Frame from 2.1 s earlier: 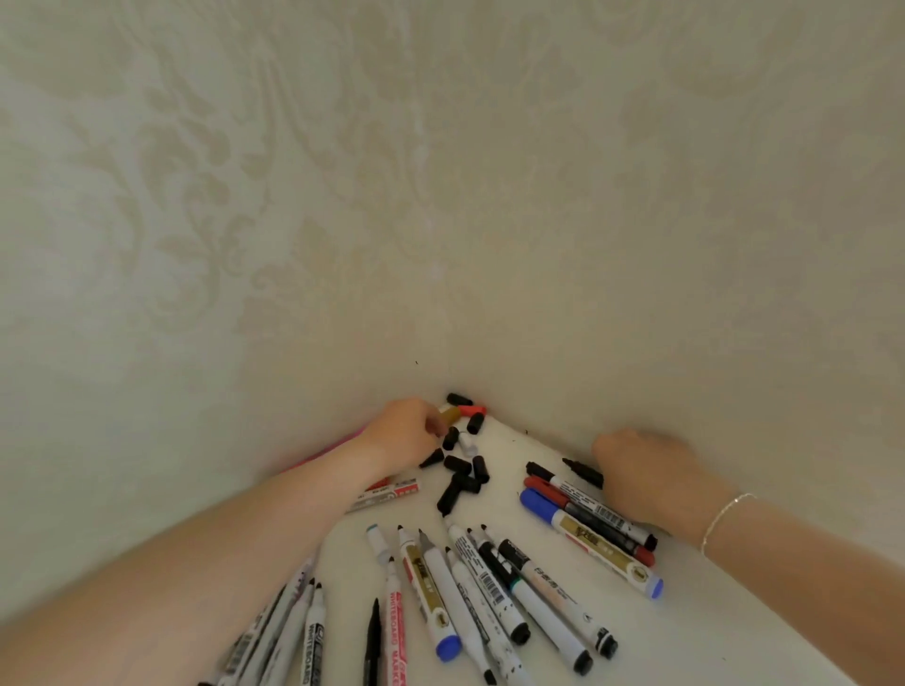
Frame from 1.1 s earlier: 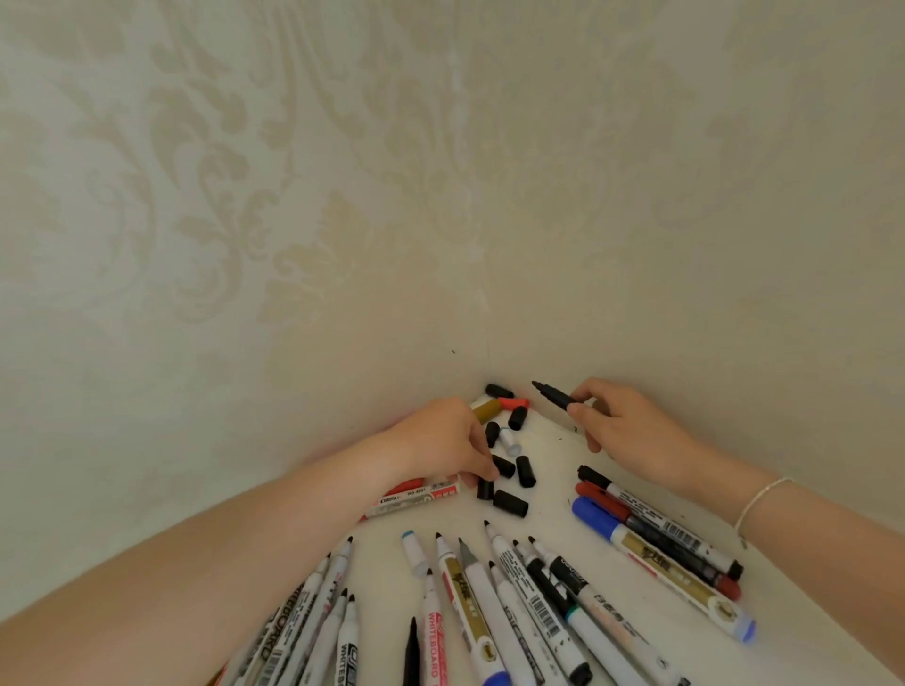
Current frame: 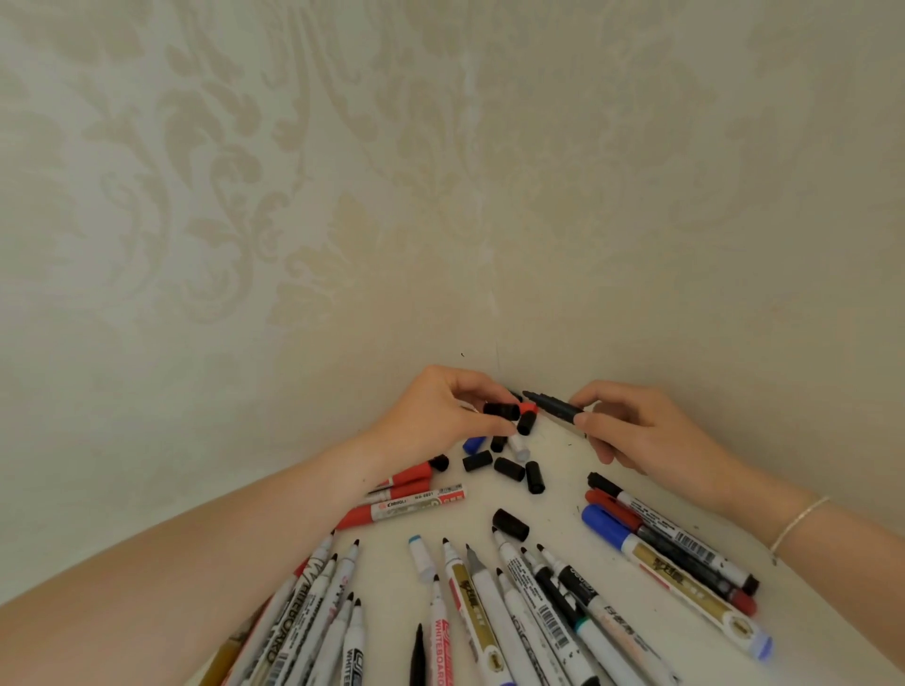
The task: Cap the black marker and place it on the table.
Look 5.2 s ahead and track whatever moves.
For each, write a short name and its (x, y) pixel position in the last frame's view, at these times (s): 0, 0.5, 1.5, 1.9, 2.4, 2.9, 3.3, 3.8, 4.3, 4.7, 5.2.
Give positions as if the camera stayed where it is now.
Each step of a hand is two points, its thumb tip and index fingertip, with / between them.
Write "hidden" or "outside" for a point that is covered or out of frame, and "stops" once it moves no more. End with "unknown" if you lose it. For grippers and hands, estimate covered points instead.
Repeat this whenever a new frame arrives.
black marker: (568, 413) (580, 408) (577, 397) (564, 400) (568, 402) (569, 405) (590, 402) (578, 401) (575, 391) stops
black marker cap: (526, 421) (526, 421) (505, 382) (507, 375) (522, 384) (520, 387) (497, 444) (489, 463) (482, 482) stops
black marker cap: (501, 412) (495, 507) stops
black marker cap: (534, 477) (534, 477) (534, 477) (534, 477) (534, 477) (534, 477) (534, 477) (544, 466) (515, 401) (559, 481) (559, 481)
left hand: (513, 422)/(520, 402) (498, 447)/(502, 441) (504, 374)/(514, 369) (500, 368)/(502, 368) (521, 378)/(514, 367) (538, 391)/(545, 379) (511, 460)/(503, 444) (560, 478)/(538, 460) (514, 390)/(509, 390) (550, 443)/(537, 437) (507, 402)/(508, 395)
right hand: (570, 412)/(558, 422) (580, 405)/(570, 416) (569, 393)/(558, 398) (559, 397)/(547, 405) (561, 407)/(551, 406) (552, 406)/(541, 405) (587, 406)/(578, 407) (577, 405)/(565, 401) (570, 393)/(557, 390) (567, 393)/(555, 390) (569, 386)/(558, 386)

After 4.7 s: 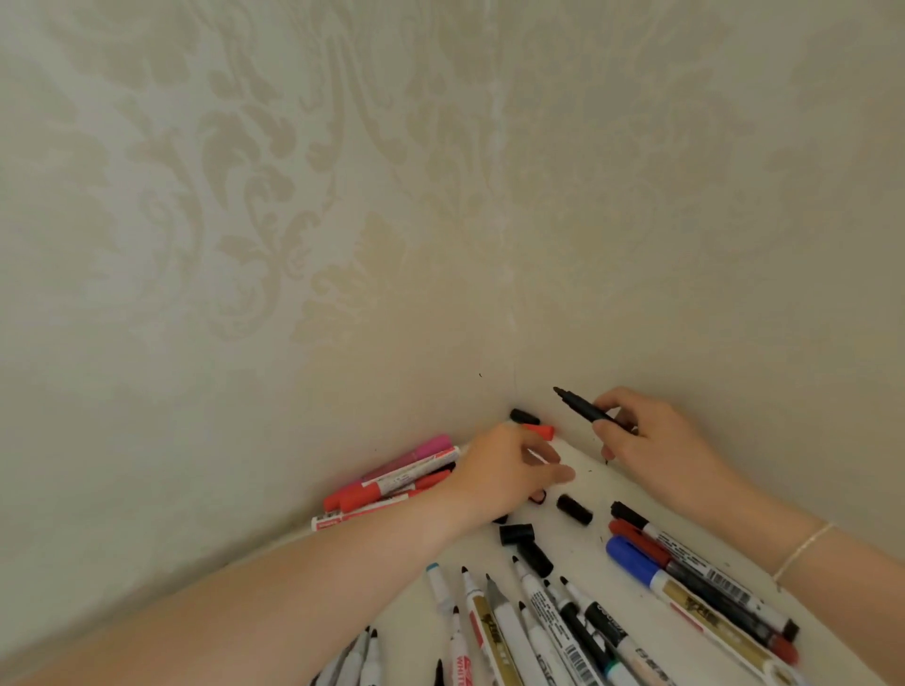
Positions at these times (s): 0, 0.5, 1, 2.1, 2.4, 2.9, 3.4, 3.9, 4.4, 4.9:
black marker: (600, 417) (596, 412) (598, 413) (560, 452) (555, 450) (532, 435) (540, 422) (518, 425) (508, 435) (497, 420)
black marker cap: (525, 417) (531, 419) (529, 406) (528, 478) (528, 501) (533, 509) stops
black marker cap: (457, 484) (457, 484) (457, 484) hidden hidden hidden hidden (431, 428) (436, 427) (440, 405)
left hand: (573, 469)/(559, 462) (524, 424)/(525, 416) (531, 409)/(527, 396) (482, 497)/(475, 481) (522, 483)/(510, 488) (468, 468)/(479, 459) (492, 470)/(487, 464) (466, 442)/(438, 424) (468, 445)/(452, 424) (477, 418)/(473, 411)
right hand: (592, 418)/(579, 415) (593, 411)/(581, 410) (592, 413)/(580, 413) (555, 447)/(530, 425) (552, 448)/(529, 430) (532, 436)/(512, 421) (541, 424)/(520, 409) (517, 424)/(489, 415) (507, 433)/(476, 427) (490, 428)/(472, 410)

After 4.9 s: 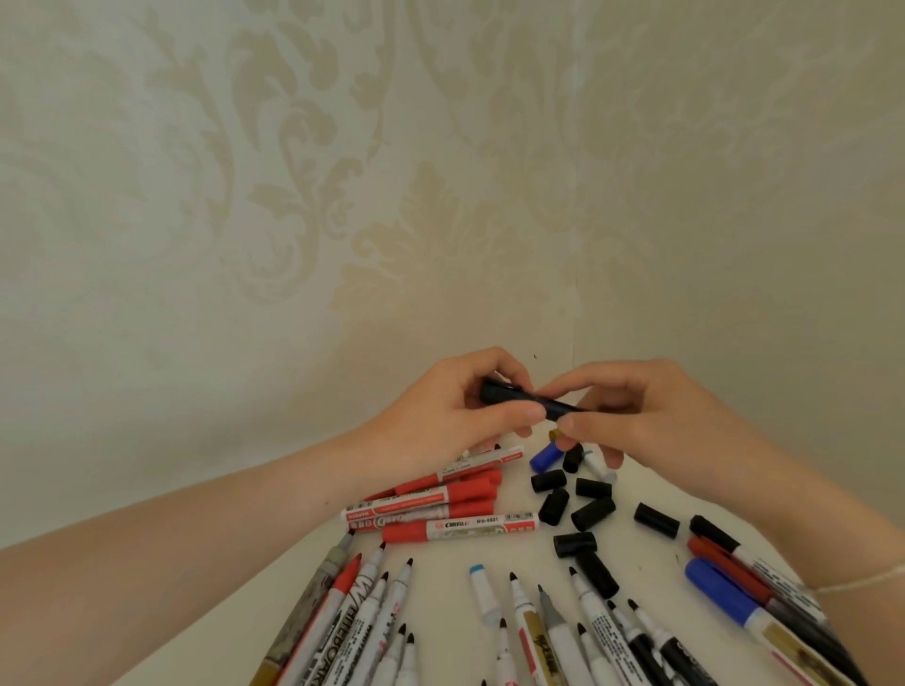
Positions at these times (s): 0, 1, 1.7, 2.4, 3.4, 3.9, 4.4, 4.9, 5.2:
black marker: (563, 412) (620, 401) (615, 410) (621, 413) (606, 420) (587, 412) (589, 400) (610, 406) (607, 407)
black marker cap: (549, 481) (549, 481) (553, 480) (573, 457) (532, 400) (541, 394) (554, 387) (538, 468) (540, 476)
black marker cap: (501, 392) (510, 442) (518, 468) (527, 499) stops
left hand: (538, 408)/(534, 399) (510, 440)/(524, 436) (561, 474)/(558, 451) (564, 453)/(584, 438) (525, 394)/(537, 395) (549, 390)/(538, 382) (568, 383)/(547, 379) (550, 474)/(557, 460) (573, 496)/(556, 493)
right hand: (554, 420)/(533, 398) (621, 416)/(601, 396) (616, 419)/(592, 400) (625, 417)/(595, 395) (603, 411)/(574, 414) (584, 413)/(559, 405) (578, 395)/(568, 389) (602, 399)/(593, 394) (601, 403)/(591, 395)

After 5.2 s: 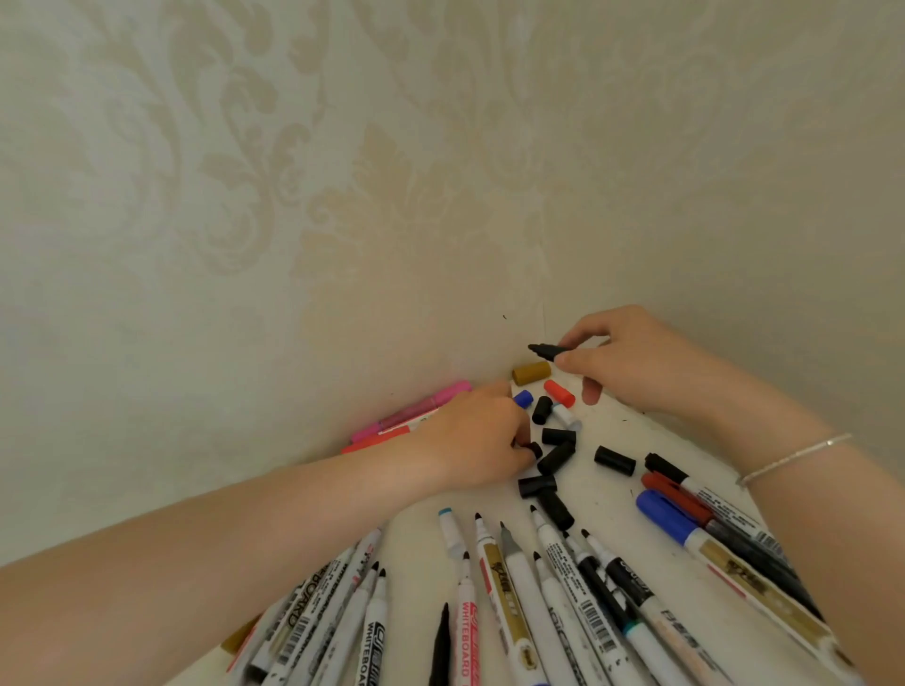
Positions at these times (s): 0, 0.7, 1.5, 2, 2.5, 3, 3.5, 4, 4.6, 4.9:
black marker: (561, 355) (540, 390) (534, 388) (559, 382) (568, 377) (553, 391) (542, 393) (528, 371) (519, 374) (604, 401)
black marker cap: (532, 451) (488, 387) (507, 383) (503, 470) (500, 495) stops
black marker cap: (537, 485) (537, 485) (537, 485) (537, 485) (520, 438) (501, 388) (499, 386) (501, 368) (492, 372) (556, 377)
left hand: (537, 443)/(523, 442) (504, 404)/(503, 379) (505, 387)/(524, 376) (529, 474)/(539, 459) (554, 465)/(552, 452) (506, 402)/(511, 379) (505, 390)/(520, 377) (525, 353)/(531, 367) (520, 357)/(527, 381) (495, 369)/(509, 388)
right hand: (555, 351)/(546, 345) (537, 376)/(502, 373) (525, 389)/(531, 387) (557, 377)/(563, 378) (561, 371)/(566, 374) (548, 388)/(526, 387) (540, 392)/(521, 392) (518, 367)/(520, 361) (511, 370)/(519, 367) (595, 388)/(572, 381)

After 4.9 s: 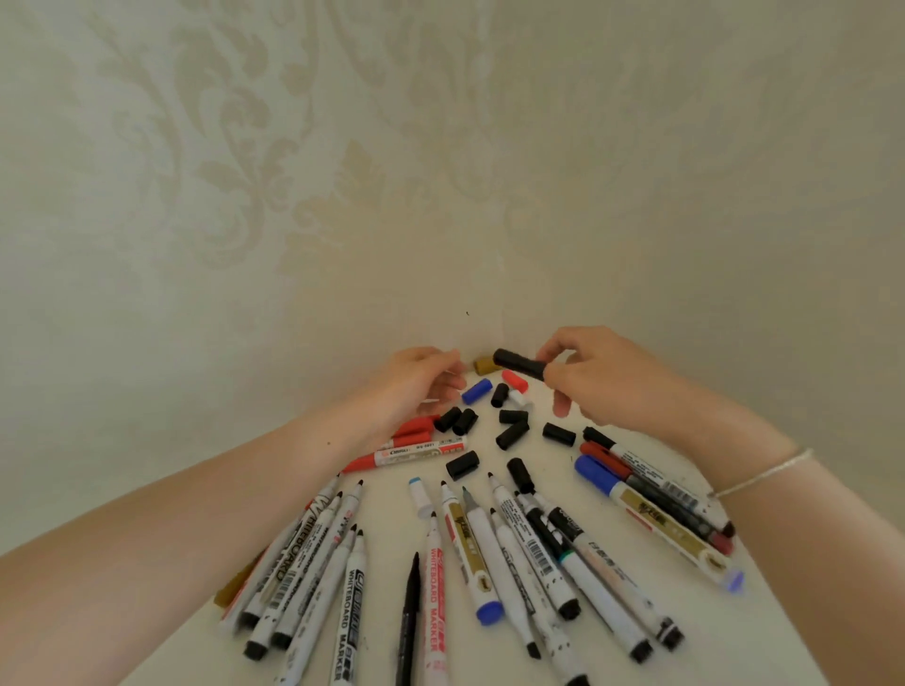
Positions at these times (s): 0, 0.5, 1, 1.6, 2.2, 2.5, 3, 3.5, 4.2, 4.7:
black marker: (543, 372) (705, 469) (689, 472) hidden hidden hidden hidden (625, 464) stops
white marker with black label: (608, 570) (608, 570) (608, 570) (608, 570) (632, 576) (631, 517) (603, 443) (550, 414) (552, 420) (548, 405)
black marker cap: (512, 434) (512, 434) (512, 434) (512, 434) (516, 422) (518, 415) (521, 404) (493, 374) (483, 386) (482, 384)
black marker cap: (511, 361) (649, 439) (631, 437) hidden hidden hidden hidden hidden hidden hidden
black marker cap: (520, 475) (520, 475) (520, 475) (520, 475) (520, 475) (535, 463) (501, 438) stops
left hand: (460, 356)/(472, 373) (548, 463)/(569, 466) (518, 452)/(543, 449) (474, 450)/(490, 453) (494, 452)/(525, 444) (518, 458)/(552, 439) (520, 404)/(537, 383) (490, 363)/(491, 369) (486, 395)/(500, 377) (486, 403)/(504, 382)
right hand: (542, 369)/(524, 364) (699, 455)/(672, 432) (660, 452)/(651, 444) (591, 462)/(588, 438) (567, 523)/(580, 514) (561, 463)/(590, 467) (569, 395)/(576, 400) (528, 410)/(534, 406) (521, 419)/(528, 410) (513, 412)/(502, 394)

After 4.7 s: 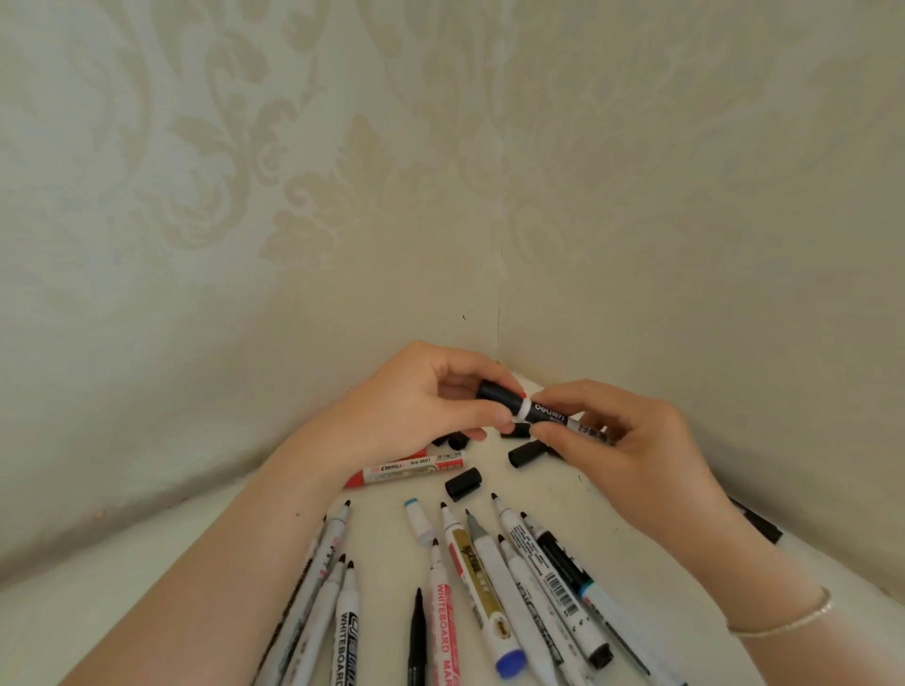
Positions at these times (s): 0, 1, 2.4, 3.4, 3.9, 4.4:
white marker with black label: (568, 421) (582, 494) hidden hidden (634, 516) (634, 516)
white marker with black and teal label: (601, 605) (601, 605) (545, 440) (542, 439) (589, 407) (593, 405)
black marker cap: (499, 396) (551, 474) hidden hidden (571, 465) (571, 465)
black marker cap: (464, 484) (464, 484) (485, 395) (483, 403) (478, 460) (480, 481)
left hand: (503, 418)/(524, 394) (461, 450)/(465, 442) (491, 418)/(500, 387) (502, 422)/(522, 411) (504, 473)/(515, 457) (520, 425)/(522, 408)
right hand: (533, 429)/(525, 409) (570, 472)/(565, 458) (537, 448)/(511, 415) (519, 443)/(513, 421) (587, 421)/(572, 385) (588, 412)/(576, 381)

